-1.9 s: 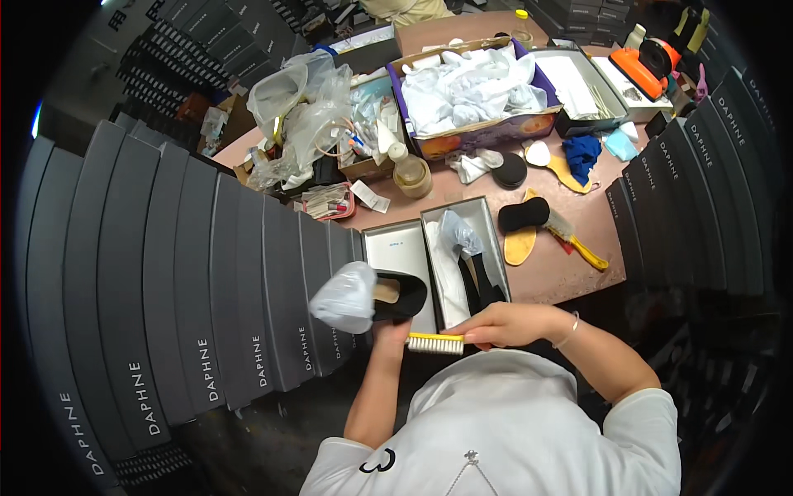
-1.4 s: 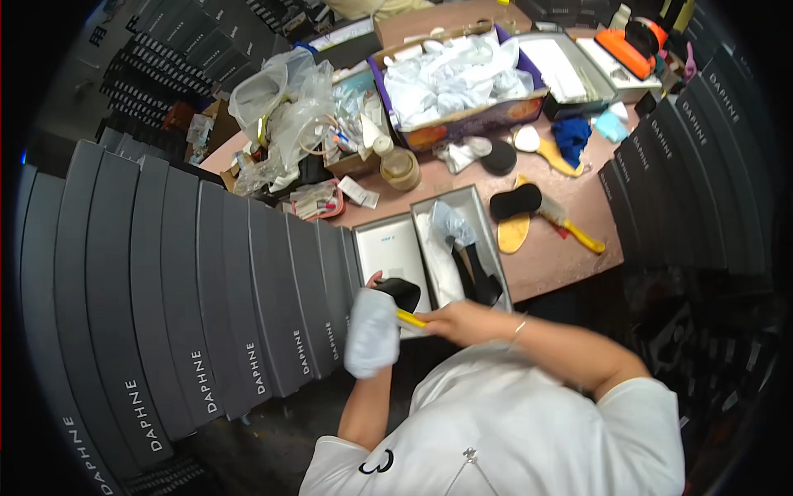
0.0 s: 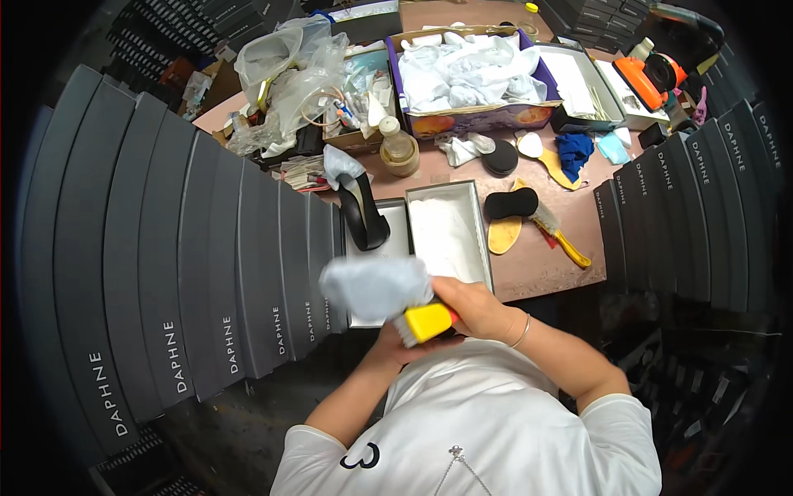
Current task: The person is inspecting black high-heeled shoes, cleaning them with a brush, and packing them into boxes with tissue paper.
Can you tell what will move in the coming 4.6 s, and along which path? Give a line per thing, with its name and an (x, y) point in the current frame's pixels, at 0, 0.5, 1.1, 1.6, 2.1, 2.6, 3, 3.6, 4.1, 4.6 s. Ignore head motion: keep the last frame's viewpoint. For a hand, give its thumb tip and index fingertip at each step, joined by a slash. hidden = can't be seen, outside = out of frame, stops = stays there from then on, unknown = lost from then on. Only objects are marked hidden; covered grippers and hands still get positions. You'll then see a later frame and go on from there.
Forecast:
black high-heeled shoe with plastic-wrapped toe: (387, 291) (377, 282) (359, 280) (369, 271) (533, 204) (572, 228) (572, 228) (572, 228) (569, 227) (548, 292)
yellow brush with red handle grip: (434, 321) (499, 254) (415, 302) (458, 300) (545, 174) stops
white fabric shoe bag: (447, 238) (447, 238) (447, 238) (447, 238) (447, 238) (486, 211) (471, 238) (511, 284) (534, 182) (502, 189)
left hand: (407, 293)/(444, 293) (388, 283)/(408, 275) (357, 276)/(371, 269) (369, 264)/(385, 256) (470, 275)/(460, 255) (445, 264)/(441, 255) (443, 272)/(444, 253) (389, 228)/(404, 204) (443, 224)/(443, 216) (448, 182)/(441, 173)
right hand: (441, 309)/(427, 275) (496, 288)/(494, 252) (437, 320)/(426, 310) (491, 296)/(475, 284) (531, 260)/(548, 211) (478, 281)/(480, 248) (457, 278)/(459, 235) (482, 235)/(478, 218) (555, 267)/(573, 234) (585, 347)/(568, 291)

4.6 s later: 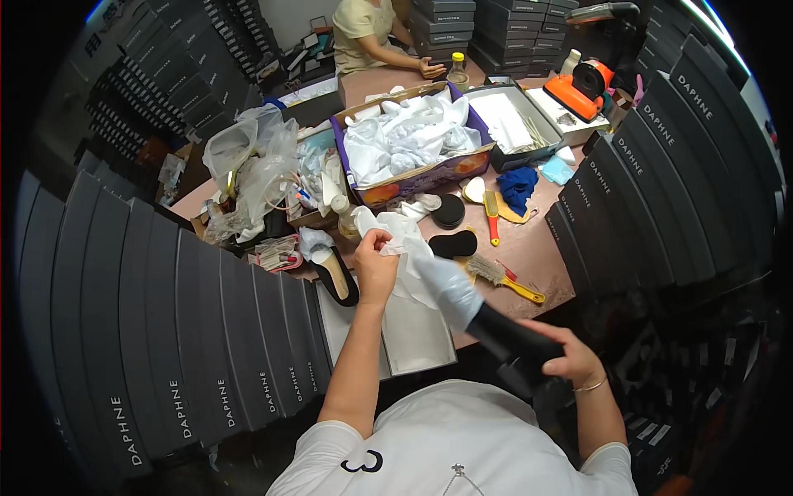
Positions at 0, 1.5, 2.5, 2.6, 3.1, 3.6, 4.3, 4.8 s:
black high-heeled shoe with plastic-wrapped toe: (493, 325) (455, 323) (470, 306) (455, 308) (510, 283) (509, 289) (506, 289) (420, 316)
white fabric shoe bag: (403, 252) (446, 321) (465, 293) (447, 295) (505, 288) (504, 295) (503, 297) (420, 316)
white fabric shoe bag: hidden hidden hidden hidden (405, 306) (404, 293) (418, 305) (382, 313)
translucent ribbed white wrapping sheet: hidden hidden hidden hidden (411, 310) (411, 310) (446, 302) (406, 290)
left hand: (395, 245)/(388, 239) (453, 391)/(461, 378) (426, 380)/(430, 372) (395, 341)/(418, 326) (462, 343)/(432, 304) (421, 319)/(412, 314) (423, 306)/(415, 300) (376, 312)/(376, 297)
right hand: (541, 365)/(517, 319) (482, 341)/(471, 312) (452, 345)/(452, 329) (435, 354)/(432, 336) (507, 289)/(503, 271) (506, 320)/(502, 299) (515, 295)/(503, 287) (435, 320)/(413, 315)

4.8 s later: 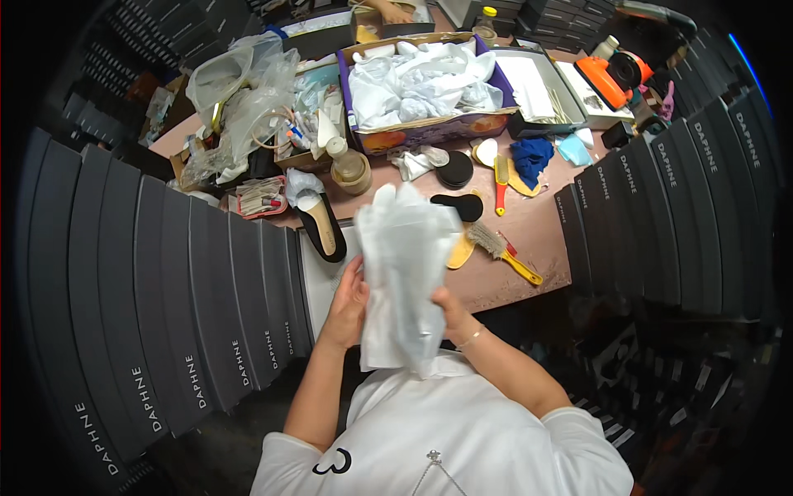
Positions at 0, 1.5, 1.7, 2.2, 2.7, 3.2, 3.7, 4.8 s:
black high-heeled shoe with plastic-wrapped toe: (415, 285) (414, 279) (414, 279) (420, 260) (422, 269) hidden hidden hidden
white fabric shoe bag: (415, 285) (411, 278) (411, 278) (414, 259) (415, 268) hidden hidden hidden
white fabric shoe bag: (374, 279) (339, 308) (348, 301) (348, 300) (348, 303) (405, 280) (338, 289) (350, 365)
translucent ribbed white wrapping sheet: (403, 254) (404, 271) (417, 268) (421, 269) (418, 267) (457, 259) (443, 267) (450, 253)
left hand: (367, 277)/(368, 259) (330, 288)/(332, 279) (343, 290)/(343, 282) (340, 292)/(337, 280) (337, 286)/(335, 275) (415, 267)/(415, 251) (298, 261)/(319, 253) (328, 357)/(326, 334)
right hand: (432, 293)/(406, 281) (495, 262)/(493, 258) (528, 263)/(526, 258) (408, 293)/(412, 258) (408, 296)/(416, 250) (455, 273)/(452, 256) (413, 279)/(417, 258) (338, 313)/(342, 290)

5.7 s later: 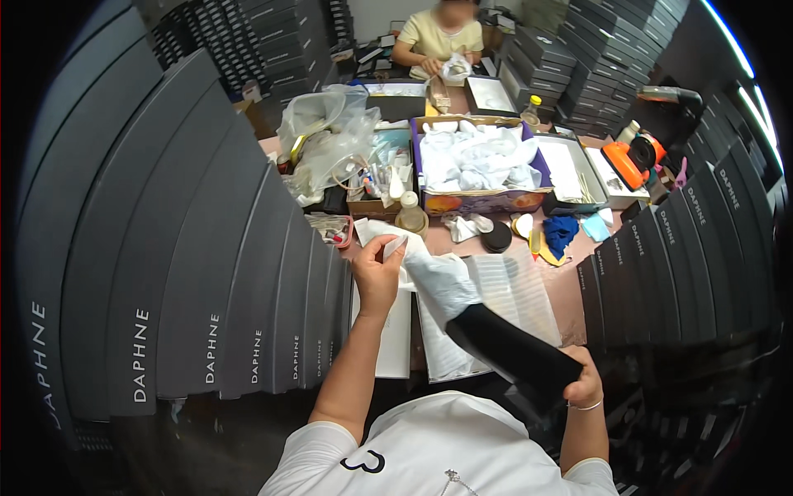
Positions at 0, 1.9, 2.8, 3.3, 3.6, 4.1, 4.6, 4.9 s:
black high-heeled shoe with plastic-wrapped toe: (496, 337) (480, 343) (508, 306) (518, 312) (506, 299) (386, 280) (462, 299) (455, 296)
white fabric shoe bag: (399, 250) (458, 290) (511, 300) (512, 302) (504, 290) (388, 280) (462, 296) (455, 296)
left hand: (399, 245)/(394, 239) (442, 289)/(430, 268) (518, 387)/(527, 367) (416, 284)/(433, 281) (492, 387)/(488, 391) (371, 333)/(366, 306) (440, 283)/(439, 276) (465, 319)/(455, 319)
right hand: (565, 398)/(539, 363) (532, 361)/(497, 355) (485, 356)/(501, 324) (503, 361)/(504, 349) (478, 359)/(482, 338) (426, 399)/(414, 382) (455, 346)/(473, 312) (465, 359)/(472, 329)

